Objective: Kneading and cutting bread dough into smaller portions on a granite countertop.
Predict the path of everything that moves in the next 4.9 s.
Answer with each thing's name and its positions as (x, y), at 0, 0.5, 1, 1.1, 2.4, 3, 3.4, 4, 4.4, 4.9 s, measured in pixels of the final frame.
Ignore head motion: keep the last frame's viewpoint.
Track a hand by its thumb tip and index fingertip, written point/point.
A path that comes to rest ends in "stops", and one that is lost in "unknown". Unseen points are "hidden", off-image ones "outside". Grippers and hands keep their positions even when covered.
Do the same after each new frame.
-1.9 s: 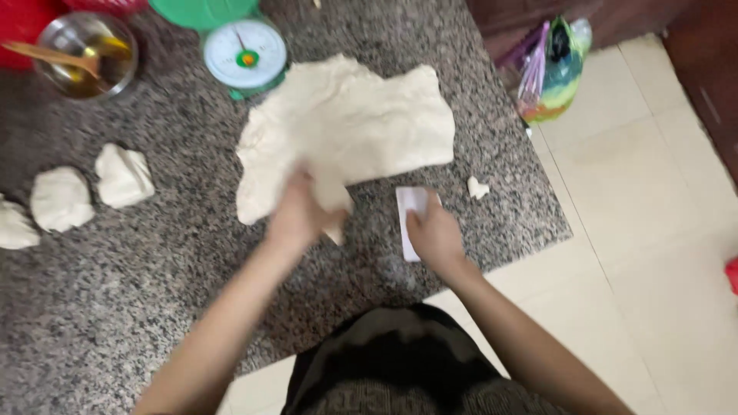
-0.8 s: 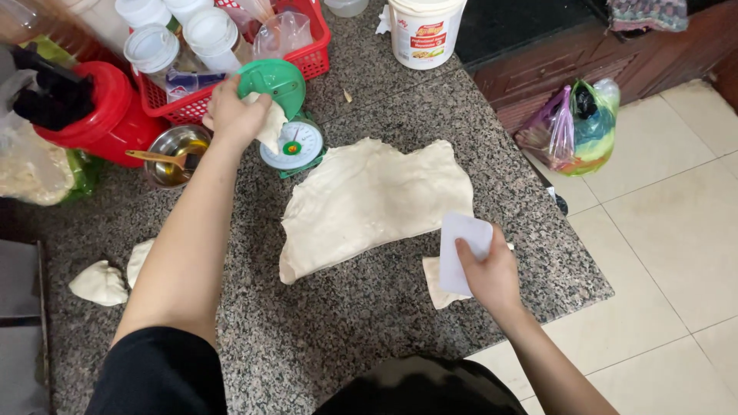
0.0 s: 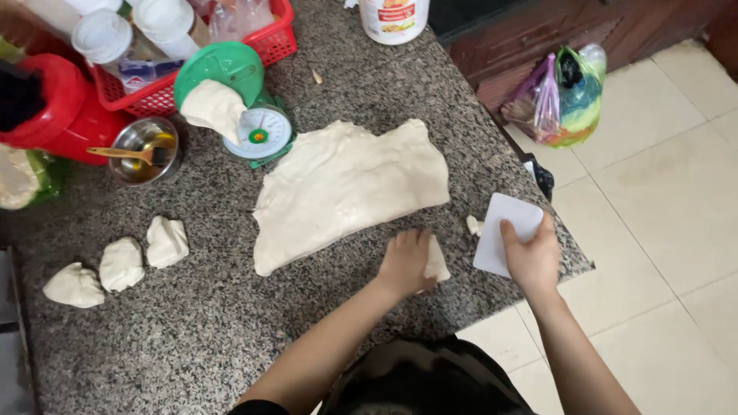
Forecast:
white plastic dough scraper: (505, 234) (493, 237) (439, 214) (437, 215) (502, 235) (477, 221) (476, 223) (477, 227) (450, 212) (446, 208)
small flat rectangular dough piece: (435, 261) (443, 239) (439, 237) (440, 237) (402, 246) stops
small dough offcut: hidden hidden hidden hidden (374, 140) (226, 75) (224, 73) (443, 216) (441, 221) (263, 92)
left hand: (435, 286)/(430, 229) (440, 258)/(430, 219) (445, 245)/(426, 216) (442, 238)/(425, 218) (370, 161)/(364, 138) (234, 87)/(212, 66) (231, 88)/(208, 61) (443, 230)/(435, 201) (441, 237)/(438, 216) (277, 105)/(242, 81)
right hand: (503, 222)/(521, 213) (489, 227)/(506, 213) (443, 223)/(440, 200) (443, 225)/(439, 207) (496, 226)/(517, 210) (470, 213)/(486, 197) (470, 214)/(485, 200) (473, 218)/(489, 203) (449, 219)/(451, 203) (446, 220)/(451, 196)

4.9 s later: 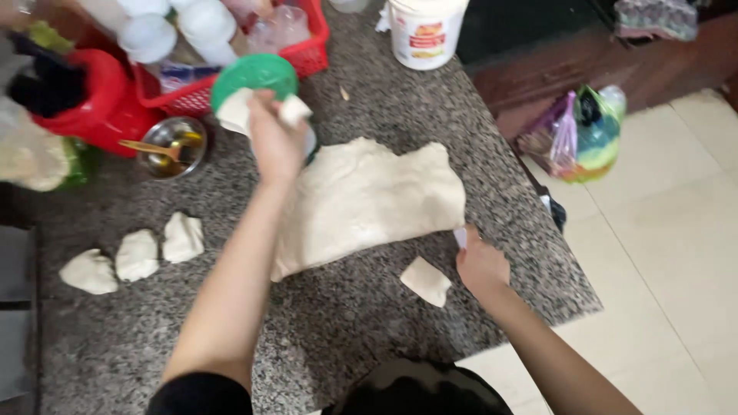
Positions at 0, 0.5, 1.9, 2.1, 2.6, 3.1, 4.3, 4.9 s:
white plastic dough scraper: (462, 239) (461, 234) (466, 237) (462, 236) (474, 234) (486, 246) (552, 236) (575, 230)
thick dough portion with a pointed tip: (236, 112) (253, 110) (262, 116) (273, 230) (33, 312) (51, 339) stops
small flat rectangular dough piece: (426, 281) (426, 281) (426, 281) (426, 281) (426, 281) (426, 281) (423, 249) (480, 225)
small dough offcut: (294, 111) (243, 89) hidden hidden hidden hidden hidden hidden
left hand: (306, 124)/(275, 99) (256, 96)/(211, 62) (296, 127)/(262, 117) (300, 222)/(276, 219) outside/(30, 296) (107, 323)/(86, 344) (439, 258)/(412, 249) (499, 217)/(455, 223)
right hand: (462, 251)/(468, 227) (462, 247)/(470, 224) (463, 239)/(473, 214) (458, 240)/(472, 217) (469, 235)/(487, 210) (484, 241)/(505, 240) (549, 227)/(562, 215) (572, 221)/(582, 210)

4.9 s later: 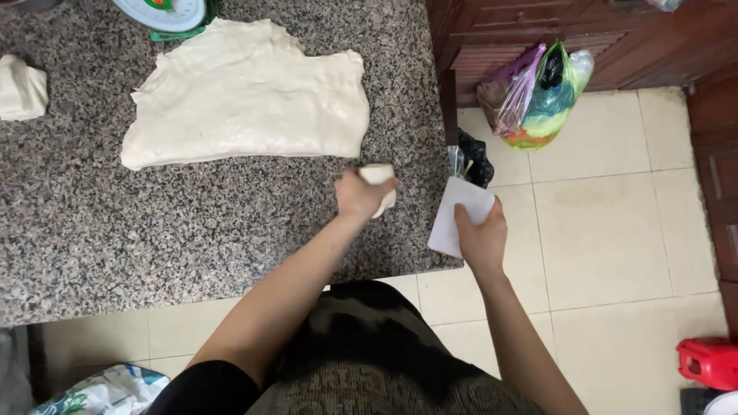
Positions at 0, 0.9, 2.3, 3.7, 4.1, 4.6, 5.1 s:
white plastic dough scraper: (459, 216) (408, 207) (84, 121) (137, 122) (123, 118) (184, 76) (202, 98)
small flat rectangular dough piece: (378, 184) (384, 108) stops
large flat slab of dough: (248, 98) (226, 105) (143, 80) (177, 100) (174, 91) (176, 87) (196, 82)
left hand: (398, 182)/(358, 176) (334, 154)/(332, 138) (142, 128)/(88, 126) (182, 162)/(157, 131) (191, 172)/(164, 139) (218, 152)/(191, 113) (246, 144)/(225, 110)
right hand: (458, 206)/(474, 199) (403, 196)/(415, 184) (99, 117)/(82, 115) (149, 123)/(136, 121) (135, 124)/(117, 123) (188, 81)/(171, 74) (209, 98)/(198, 96)

